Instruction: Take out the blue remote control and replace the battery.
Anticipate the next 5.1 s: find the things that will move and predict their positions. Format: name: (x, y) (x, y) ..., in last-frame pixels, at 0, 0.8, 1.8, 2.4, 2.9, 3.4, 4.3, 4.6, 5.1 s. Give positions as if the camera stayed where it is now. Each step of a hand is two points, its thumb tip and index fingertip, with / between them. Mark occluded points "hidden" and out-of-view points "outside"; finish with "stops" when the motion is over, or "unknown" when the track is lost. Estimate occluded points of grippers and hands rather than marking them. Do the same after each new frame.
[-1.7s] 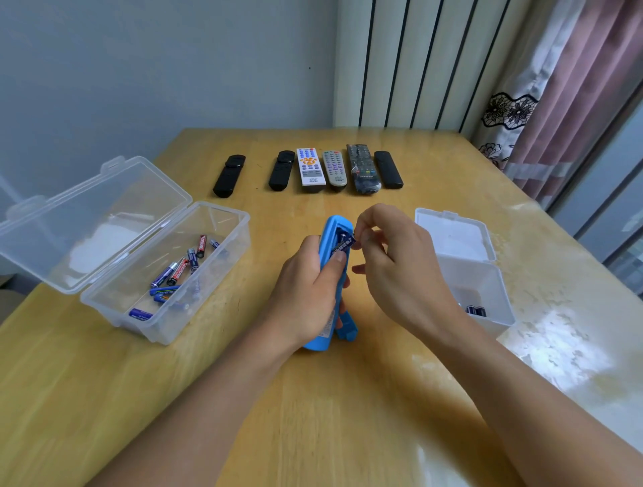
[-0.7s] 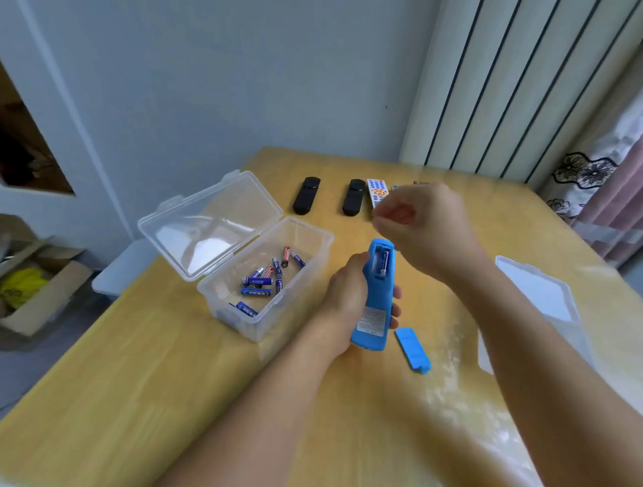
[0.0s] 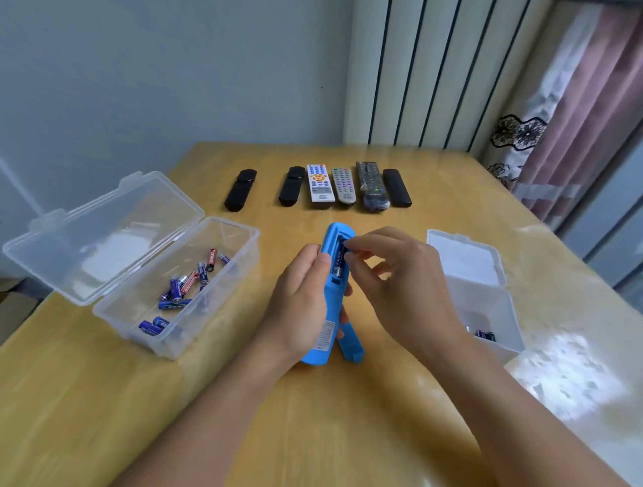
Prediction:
blue remote control: (328, 293) (324, 297) (325, 314) (323, 310) (314, 291) (296, 287) (354, 315) (363, 308) (366, 311)
blue battery: (340, 258) (346, 261) (349, 282) (348, 281) (351, 260) (188, 276) (154, 309) stops
left hand: (325, 253)/(341, 273) (328, 255)/(337, 280) (336, 269)/(347, 292) (335, 267)/(345, 291) (315, 249)/(338, 268) (281, 255)/(295, 266) (374, 273)/(381, 286) (383, 277)/(390, 283) (385, 280)/(392, 280)
right hand: (354, 252)/(341, 249) (337, 280)/(343, 238) (344, 290)/(347, 264) (343, 294)/(337, 277) (347, 264)/(329, 257) (181, 253)/(194, 260) (469, 316)/(455, 304) (444, 312)/(425, 307) (439, 303)/(427, 305)

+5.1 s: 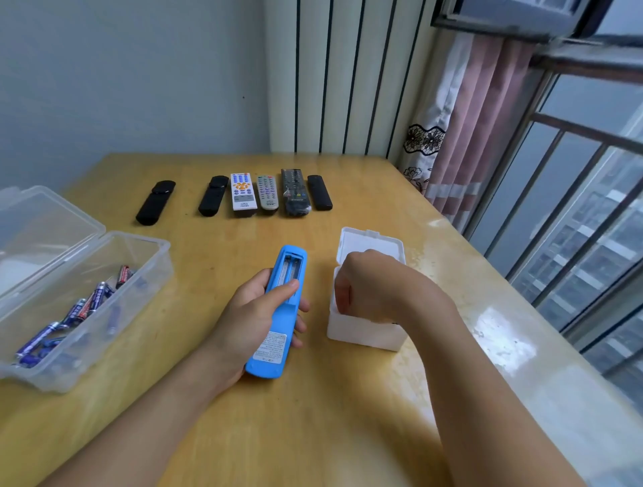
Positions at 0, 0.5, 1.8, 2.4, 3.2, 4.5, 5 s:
blue remote control: (279, 312) (268, 303) (282, 314) (279, 327) (279, 325) (264, 310) (272, 313)
dark battery: hidden (310, 248) (292, 272) (294, 283) (289, 280) (261, 264) (275, 269)
dark battery: hidden hidden hidden hidden hidden (268, 265) (285, 270)
left hand: (296, 280)/(303, 279) (270, 272)/(289, 276) (292, 281)/(311, 281) (295, 290)/(303, 301) (293, 282)/(309, 296) (264, 272)/(277, 284) (279, 281)/(289, 288)
right hand: (349, 296)/(341, 299) (321, 240)/(318, 234) (294, 249)/(287, 237) (298, 277)/(290, 251) (365, 312)/(349, 305) (282, 288)/(269, 284) (280, 284)/(286, 242)

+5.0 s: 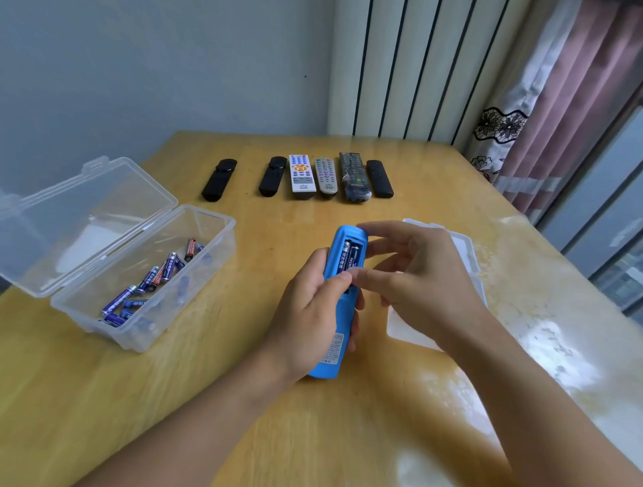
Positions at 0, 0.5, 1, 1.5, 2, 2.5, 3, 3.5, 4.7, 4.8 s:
blue remote control: (338, 301) (316, 280) (283, 277) (322, 292) (329, 287) (339, 277) (340, 289) (345, 306) (247, 162) (243, 167)
blue battery cover: hidden (342, 328) (329, 311) (366, 251) (375, 251) (359, 244) (354, 254) (357, 259) hidden hidden
dark battery: (345, 256) (316, 237) (278, 240) (341, 251) (336, 246) hidden hidden hidden hidden hidden
dark battery: (354, 258) (325, 238) (287, 240) (350, 251) (344, 248) hidden hidden hidden hidden hidden
left hand: (349, 269)/(356, 277) (322, 254)/(338, 245) (272, 238)/(298, 246) (324, 253)/(358, 257) (327, 249)/(354, 249) (344, 256)/(352, 223) (374, 276)/(359, 230) (361, 268)/(380, 260) (244, 226)/(256, 214) (245, 223)/(254, 213)
right hand: (348, 272)/(356, 228) (360, 242)/(366, 221) (332, 308)/(325, 307) (369, 248)/(367, 239) (378, 236)/(380, 247) (361, 237)/(349, 252) (357, 235)/(366, 271) (364, 234)/(360, 235) (267, 174)/(259, 169) (259, 178)/(254, 174)

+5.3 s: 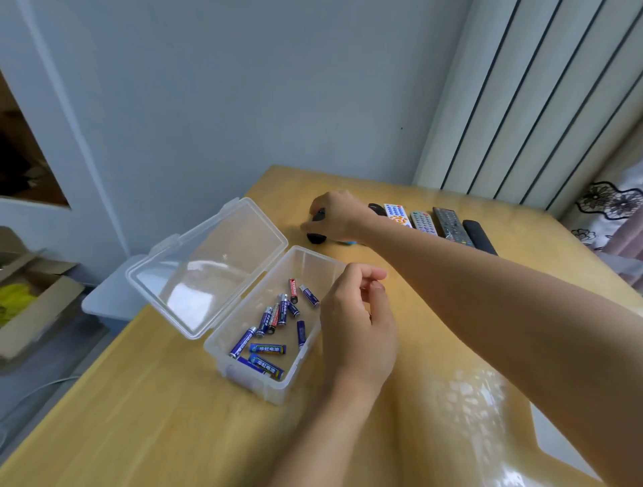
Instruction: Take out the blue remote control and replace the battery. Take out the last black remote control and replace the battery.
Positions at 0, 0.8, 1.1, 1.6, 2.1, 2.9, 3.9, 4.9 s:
slim black remote control: (318, 227) (450, 257) (490, 352) (497, 379) (503, 370) (458, 371) (472, 378) (489, 403)
black battery cover: hidden hidden hidden (515, 353) (522, 344) (507, 438) stops
black and gold battery: hidden hidden hidden hidden hidden (483, 323) (493, 334) (513, 387)
black and gold battery: hidden hidden hidden hidden hidden (497, 332) (507, 344) (529, 396)
left hand: (372, 284)/(389, 276) (380, 295)/(419, 297) (508, 346)/(530, 352) (515, 380)/(537, 380) (525, 372)/(539, 370) (478, 346)/(499, 371) (496, 355)/(498, 384) (504, 413)/(502, 422)
right hand: (303, 224)/(314, 217) (509, 244)/(493, 238) (552, 308)/(529, 301) (520, 371)/(517, 322) (539, 359)/(527, 318) (503, 379)/(499, 353) (526, 331)/(505, 332) (523, 348)/(522, 347)

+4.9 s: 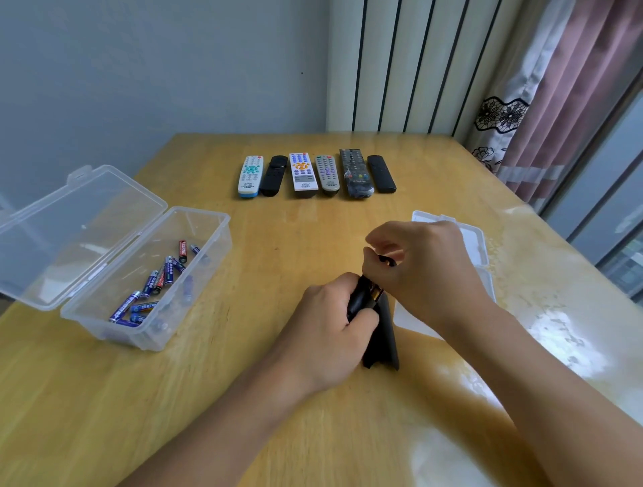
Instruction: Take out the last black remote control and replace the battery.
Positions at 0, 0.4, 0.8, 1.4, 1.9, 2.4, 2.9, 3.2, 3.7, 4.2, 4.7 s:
slim black remote control: (359, 306) (338, 296) (347, 285) (339, 297) (333, 287) (299, 297) (301, 282) (320, 287) (321, 301) (314, 299) (324, 306)
black and gold battery: (374, 287) (348, 245) (353, 247) (350, 251) (348, 241) (197, 243) (142, 311) (142, 311) (142, 311) (142, 311) hidden
black and gold battery: (380, 290) (356, 250) (360, 253) (356, 257) (340, 252) (325, 248) (311, 243) (339, 249) (347, 266) (344, 268) (350, 274)
left hand: (360, 309)/(360, 317) (348, 262)/(352, 282) (353, 262)/(355, 286) (346, 265)/(345, 289) (341, 254)/(345, 275) (299, 267)/(315, 276) (296, 252)/(319, 269) (317, 256)/(344, 269) (322, 275)/(344, 294) (325, 266)/(339, 292) (349, 313)/(352, 313)
right hand: (373, 252)/(374, 251) (372, 240)/(358, 234) (371, 235)/(353, 236) (369, 231)/(356, 237) (356, 227)/(366, 229) (203, 220)/(217, 222) (325, 222)/(321, 198) (339, 260)/(345, 228) (340, 279)/(357, 266) (339, 283)/(335, 261) (351, 297)/(357, 256)

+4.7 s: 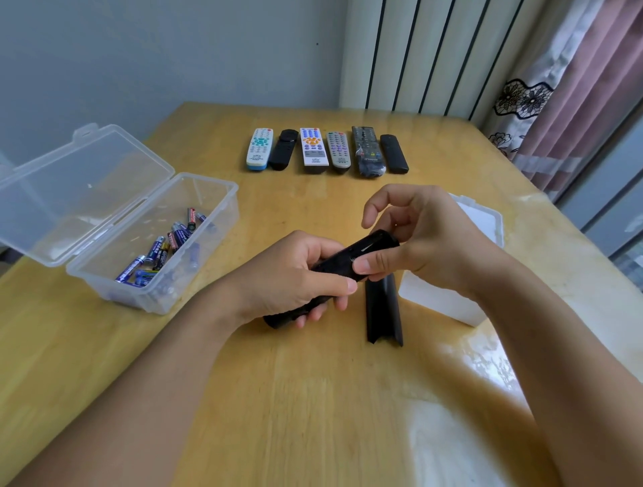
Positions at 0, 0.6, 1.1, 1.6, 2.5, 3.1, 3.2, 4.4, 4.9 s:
slim black remote control: (332, 278) (329, 277) (325, 268) (326, 275) (322, 264) (329, 258) (332, 257) (329, 256) (317, 270)
black and gold battery: (359, 249) (367, 257) (369, 266) (369, 269) (360, 250) (345, 216) (346, 213) (354, 213) (211, 204)
left hand: (356, 287)/(360, 287) (356, 278)/(352, 284) (317, 290)/(323, 275) (320, 291)/(326, 294) (342, 286)/(327, 275) (348, 232)/(354, 234) (351, 232)/(353, 237) (354, 227)/(354, 236) (320, 248)/(328, 253)
right hand: (360, 271)/(368, 230) (370, 260)/(370, 243) (345, 287)/(353, 264) (347, 285)/(357, 270) (360, 261)/(365, 245) (359, 209)/(348, 197) (363, 205)/(348, 196) (353, 215)/(360, 196) (226, 189)/(245, 196)

